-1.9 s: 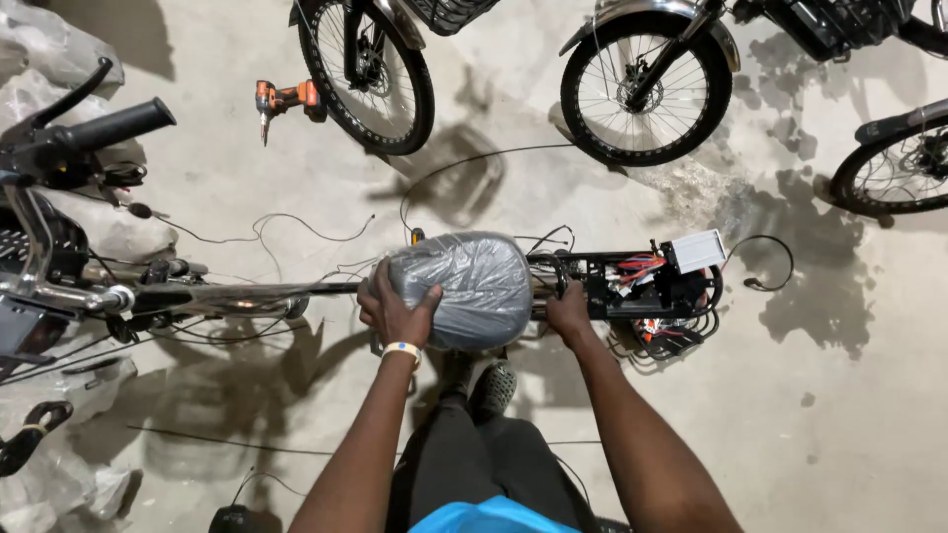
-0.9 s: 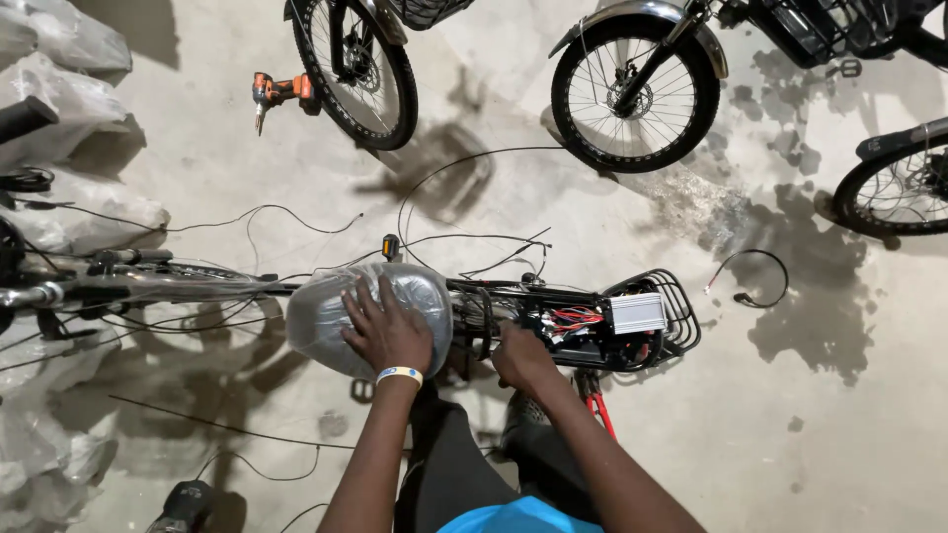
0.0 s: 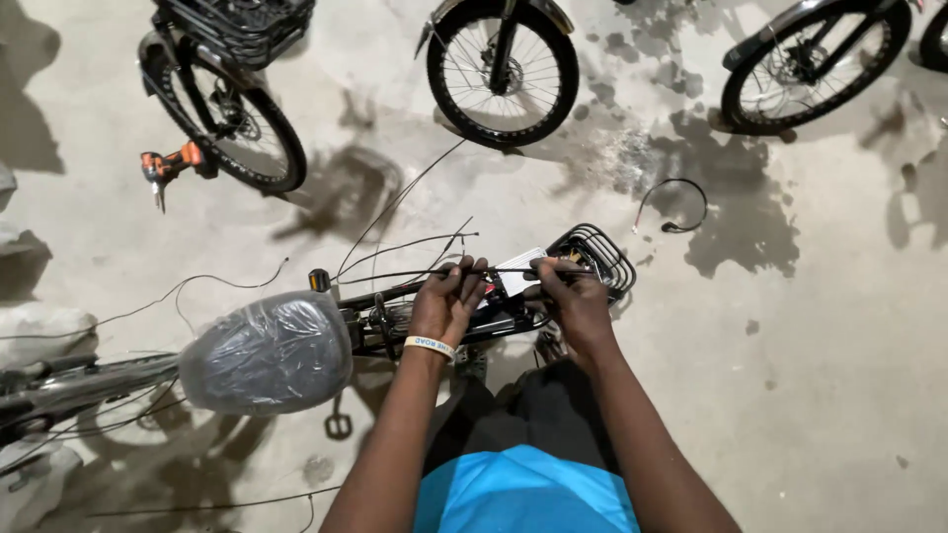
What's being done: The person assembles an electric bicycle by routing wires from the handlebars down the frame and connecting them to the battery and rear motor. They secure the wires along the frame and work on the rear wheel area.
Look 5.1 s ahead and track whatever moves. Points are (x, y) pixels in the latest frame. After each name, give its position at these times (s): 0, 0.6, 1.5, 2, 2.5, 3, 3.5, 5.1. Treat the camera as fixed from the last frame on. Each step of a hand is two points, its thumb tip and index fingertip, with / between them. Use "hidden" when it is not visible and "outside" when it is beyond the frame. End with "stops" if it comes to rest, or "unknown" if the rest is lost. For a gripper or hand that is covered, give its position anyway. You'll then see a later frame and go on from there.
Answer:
long black cable housing: (496, 269) (705, 208) (842, 149) (893, 176) (873, 214) (782, 166) (656, 183) (566, 86)
black wire basket of tools: (592, 264) (592, 264) (592, 264) (592, 264) (592, 264) (592, 264) (592, 264) (574, 176)
left hand: (461, 270)/(455, 268) (620, 211)/(616, 206) (866, 203)/(880, 185) (810, 276)/(806, 274) (820, 280)/(822, 268) (758, 235)/(755, 233) (684, 258)/(684, 263) (598, 230)/(598, 234)
right hand: (544, 269)/(540, 266) (685, 191)/(676, 190) (879, 173)/(854, 164) (909, 130)/(896, 131) (838, 252)/(819, 244) (781, 174)/(766, 173) (648, 183)/(637, 187) (568, 106)/(549, 112)

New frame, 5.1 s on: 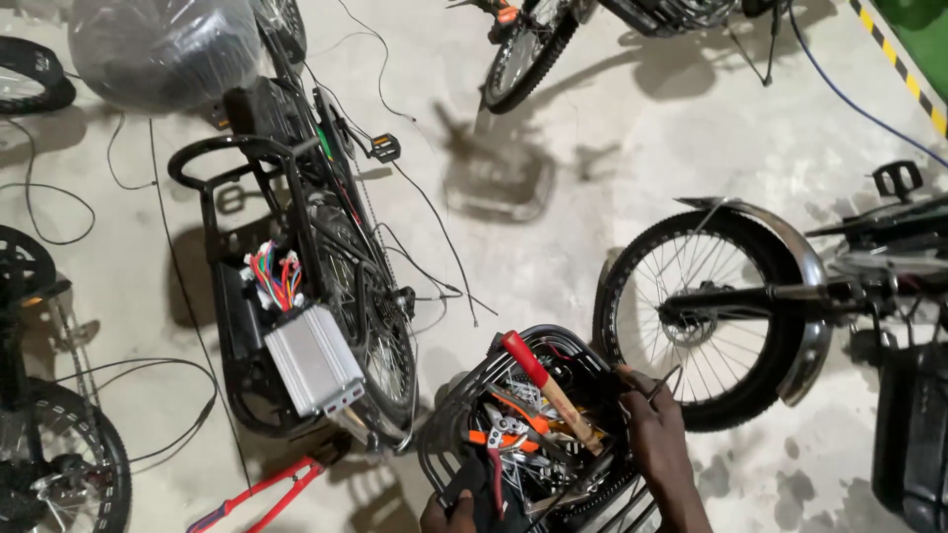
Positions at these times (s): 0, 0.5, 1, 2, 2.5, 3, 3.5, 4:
long black cable housing: (667, 379) (573, 100) (459, 7) (443, 90) (437, 93) (439, 98) (410, 10) outside
black wire basket of tools: (533, 432) (494, 226) (450, 159) (487, 235) (477, 239) (461, 251) (451, 256) (451, 256)
right hand: (629, 389)/(617, 361) (551, 126)/(536, 130) (446, 37)/(440, 53) (456, 167)/(458, 170) (444, 174)/(442, 176) (447, 181)/(439, 192) (406, 22)/(406, 39) outside

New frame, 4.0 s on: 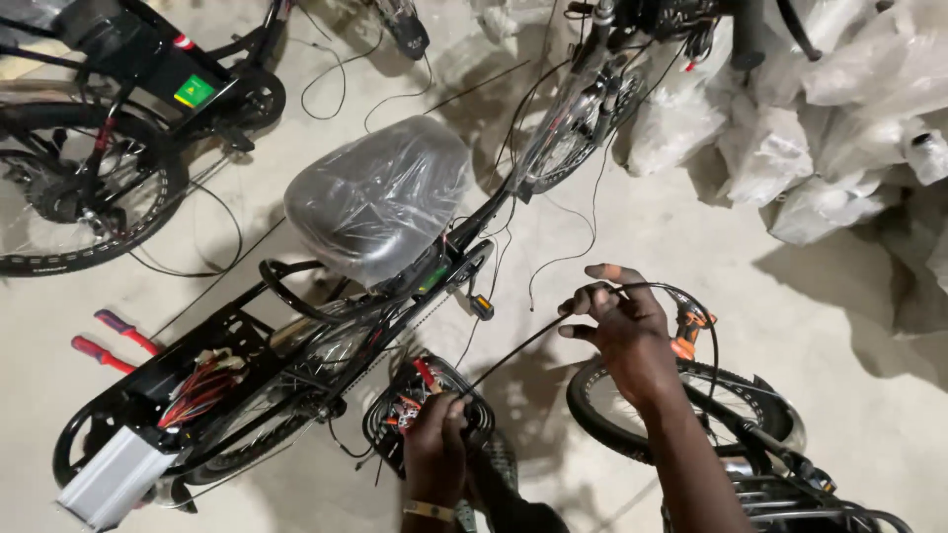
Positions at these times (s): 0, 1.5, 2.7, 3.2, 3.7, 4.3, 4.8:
long black cable housing: (644, 286) (863, 42) outside outside outside outside (604, 92)
left hand: (452, 403)/(465, 394) (696, 68)/(709, 81) outside/(645, 13) (642, 41)/(630, 48) (624, 50)/(617, 43) (576, 123)/(565, 134) (584, 151)/(582, 155)
right hand: (597, 289)/(595, 271) (754, 65)/(737, 70) outside outside outside outside (596, 131)/(594, 126)

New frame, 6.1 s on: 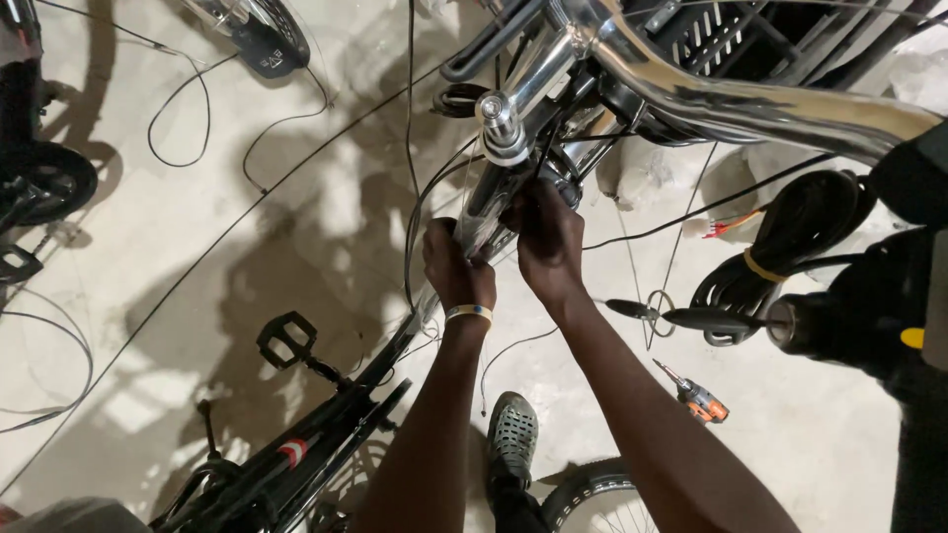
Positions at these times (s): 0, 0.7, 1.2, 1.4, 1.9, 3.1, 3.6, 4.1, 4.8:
long black cable housing: (545, 155) (540, 159) (540, 162) (538, 165) (535, 175) (507, 238) stops
left hand: (481, 250)/(453, 228) (481, 251)/(454, 227) (479, 256)/(458, 229) (475, 262)/(459, 228) (485, 297)/(463, 294) (488, 273)/(480, 270) (479, 277)/(477, 269) (490, 269)/(482, 273) (486, 267)/(486, 267)
right hand: (536, 217)/(518, 205) (518, 218)/(516, 200) (514, 241)/(501, 227) (507, 230)/(494, 219) (518, 217)/(517, 209) (530, 233)/(527, 200) (527, 229)/(520, 199) (519, 218)/(511, 215) (517, 215)/(516, 199)

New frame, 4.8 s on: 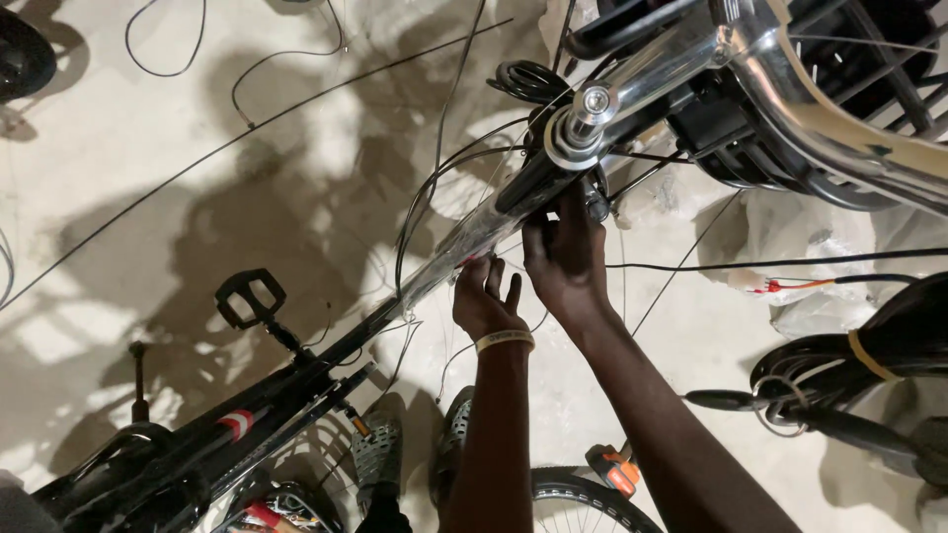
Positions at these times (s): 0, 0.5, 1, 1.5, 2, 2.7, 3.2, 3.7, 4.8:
long black cable housing: (511, 237) (511, 253) (488, 274) (470, 283) (453, 291) (442, 310) (441, 330) (452, 302) (432, 307)
left hand: (484, 261)/(483, 261) (500, 273)/(492, 272) (489, 315)/(484, 309) (448, 388)/(446, 383) (397, 403)/(394, 386) (421, 383)/(425, 382) (422, 392)/(433, 384) (422, 398)/(444, 379) (396, 365)/(393, 348)
right hand: (537, 215)/(540, 197) (527, 236)/(532, 220) (506, 243)/(507, 231) (441, 351)/(435, 347) (405, 346)/(402, 352) (397, 421)/(387, 425) (434, 442)/(436, 424) (421, 380)/(423, 377) (415, 320)/(419, 318)

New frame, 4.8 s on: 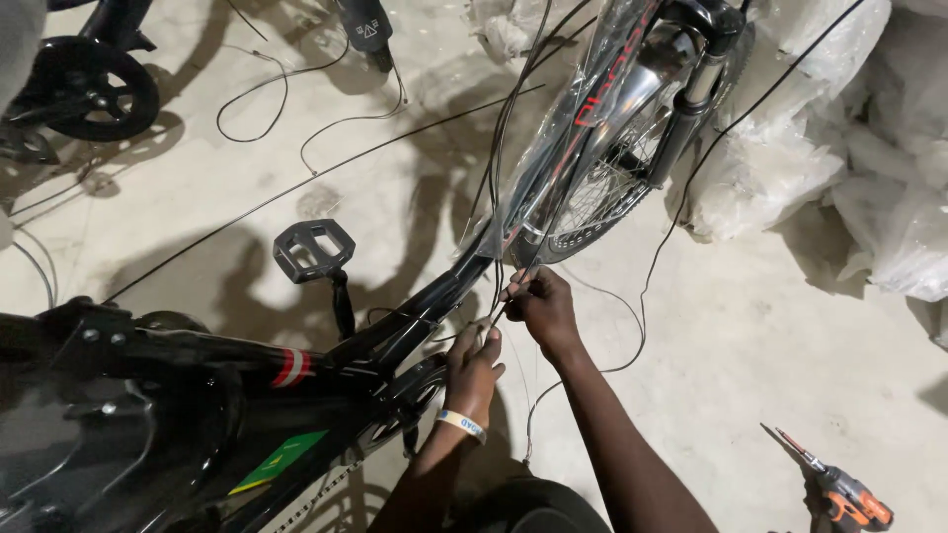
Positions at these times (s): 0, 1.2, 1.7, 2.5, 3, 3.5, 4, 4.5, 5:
long black cable housing: (533, 255) (499, 255) (498, 255) (510, 236) (483, 281) (482, 270) (482, 269) (467, 297) (480, 275)
left hand: (496, 331)/(486, 322) (465, 303)/(470, 296) (470, 302)/(464, 299) (460, 294)/(461, 279) (403, 323)/(393, 316) (403, 319)/(392, 315) (400, 313)/(393, 315) (414, 321)/(402, 309) (409, 313)/(405, 299)
right hand: (511, 283)/(514, 283) (501, 271)/(505, 268) (500, 270)/(501, 268) (523, 224)/(531, 220) (476, 283)/(481, 282) (477, 280)/(494, 270) (488, 259)/(498, 248) (466, 297)/(474, 283) (475, 281)/(480, 276)

